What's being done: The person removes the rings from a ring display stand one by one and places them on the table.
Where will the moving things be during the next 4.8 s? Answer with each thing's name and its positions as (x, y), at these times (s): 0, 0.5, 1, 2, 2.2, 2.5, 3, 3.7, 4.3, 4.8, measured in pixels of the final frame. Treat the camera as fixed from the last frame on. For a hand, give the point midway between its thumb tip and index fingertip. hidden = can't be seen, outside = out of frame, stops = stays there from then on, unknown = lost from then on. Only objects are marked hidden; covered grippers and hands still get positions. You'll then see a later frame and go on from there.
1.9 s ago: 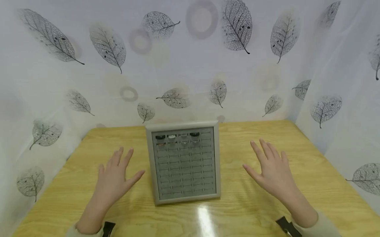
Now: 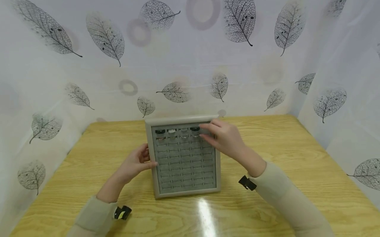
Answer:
black ring: (195, 129) (194, 128) (194, 129) (196, 128) (200, 129) (209, 131) (226, 135) (231, 145) (231, 153) (232, 157)
right hand: (199, 132) (195, 130) (194, 130) (198, 130) (201, 132) (210, 135) (228, 139) (232, 149) (232, 157) (233, 161)

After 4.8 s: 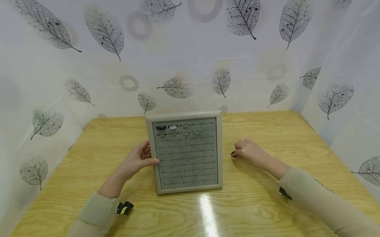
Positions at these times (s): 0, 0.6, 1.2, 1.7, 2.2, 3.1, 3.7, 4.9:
right hand: (235, 158) (234, 159) (235, 160) (236, 160) (238, 153) (234, 146) (219, 141) (198, 134)

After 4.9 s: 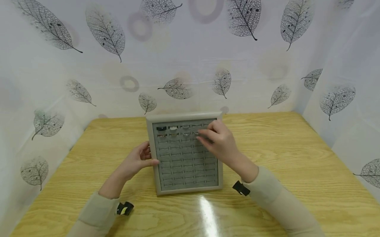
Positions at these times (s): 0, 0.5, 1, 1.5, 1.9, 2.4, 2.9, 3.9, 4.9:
thin silver ring: (197, 134) (196, 134) (197, 134) (201, 134) (216, 135) (237, 139) (242, 147) (244, 155) (246, 157)
right hand: (198, 135) (198, 133) (199, 134) (202, 134) (217, 135) (236, 141) (244, 149) (245, 156) (246, 160)

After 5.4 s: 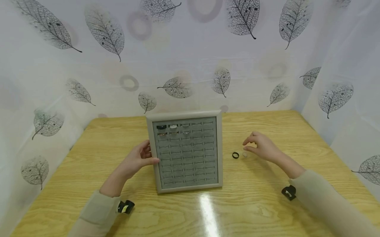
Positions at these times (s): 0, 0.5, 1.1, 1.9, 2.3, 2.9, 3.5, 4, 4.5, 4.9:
silver band ring: (185, 126) (185, 126) (185, 126) (185, 126) (185, 126) (184, 126) (185, 126) (185, 126) (189, 127) (195, 128)
right hand: (244, 148) (241, 142) (222, 136) (198, 129) (192, 126) (186, 126) (185, 126) (186, 127) (189, 127) (197, 130)

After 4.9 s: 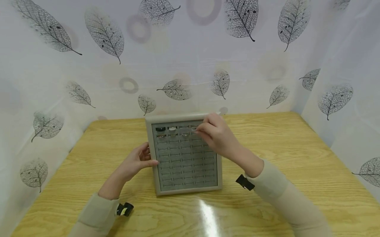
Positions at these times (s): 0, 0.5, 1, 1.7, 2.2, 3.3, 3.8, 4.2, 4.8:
silver band ring: (194, 130) (212, 132) (227, 138) (234, 154) (238, 162) (236, 166) stops
right hand: (195, 131) (213, 135) (228, 142) (235, 156) (239, 165) (236, 170) (236, 165) (238, 160) (235, 154)

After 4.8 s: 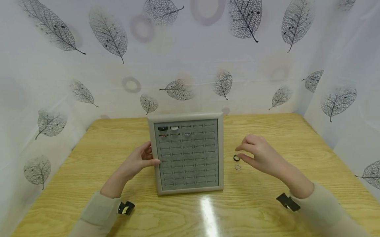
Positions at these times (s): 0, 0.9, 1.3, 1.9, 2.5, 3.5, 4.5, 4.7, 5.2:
thin silver ring: (188, 135) (188, 135) (188, 135) (187, 136) (187, 136) (189, 135) (229, 142) (235, 146) (245, 153)
right hand: (237, 154) (216, 144) (201, 139) (187, 137) (187, 136) (190, 137) (230, 145) (236, 148) (245, 155)

